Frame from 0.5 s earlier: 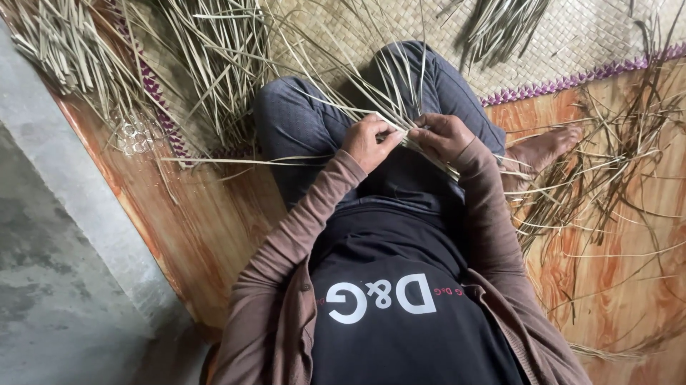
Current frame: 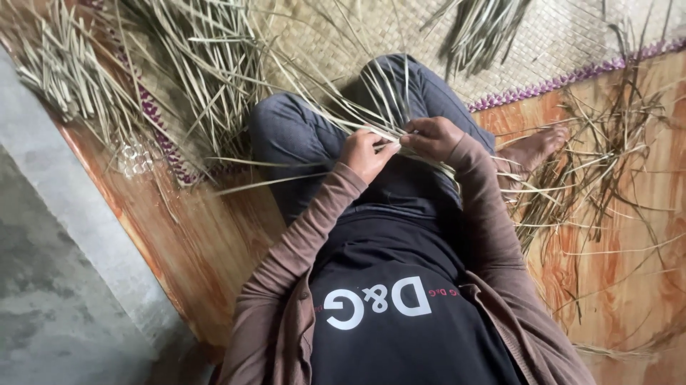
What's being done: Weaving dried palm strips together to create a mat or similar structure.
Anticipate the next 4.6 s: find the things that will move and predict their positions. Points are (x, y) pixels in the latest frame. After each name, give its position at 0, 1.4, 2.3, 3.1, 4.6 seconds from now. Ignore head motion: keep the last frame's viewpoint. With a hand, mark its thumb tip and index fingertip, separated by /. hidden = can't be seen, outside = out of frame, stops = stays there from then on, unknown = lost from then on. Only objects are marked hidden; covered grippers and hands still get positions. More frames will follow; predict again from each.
partly woven bunch of dried palm strips: (397, 140) (384, 134) (416, 139) stops
left hand: (397, 145)/(385, 147) (384, 143)/(381, 145) (404, 141)/(402, 142) (405, 143)/(402, 140) (407, 139)/(406, 136)
right hand: (406, 143)/(403, 141) (383, 139)/(391, 135) (407, 158)/(407, 161) (416, 150)/(425, 145) (406, 159)/(409, 154)

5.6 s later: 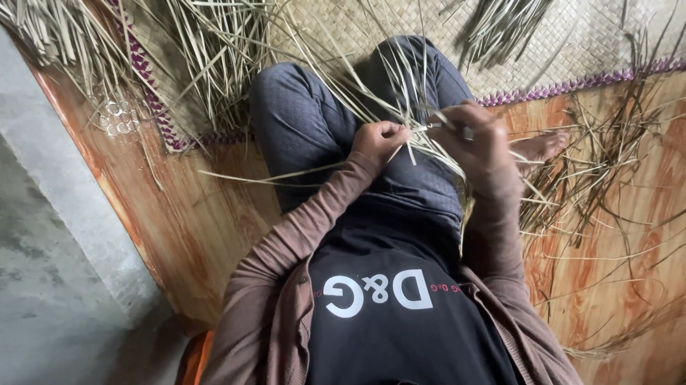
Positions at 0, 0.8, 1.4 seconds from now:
right hand: (430, 134)/(437, 124) (410, 126)/(411, 123) (413, 142)/(425, 133)

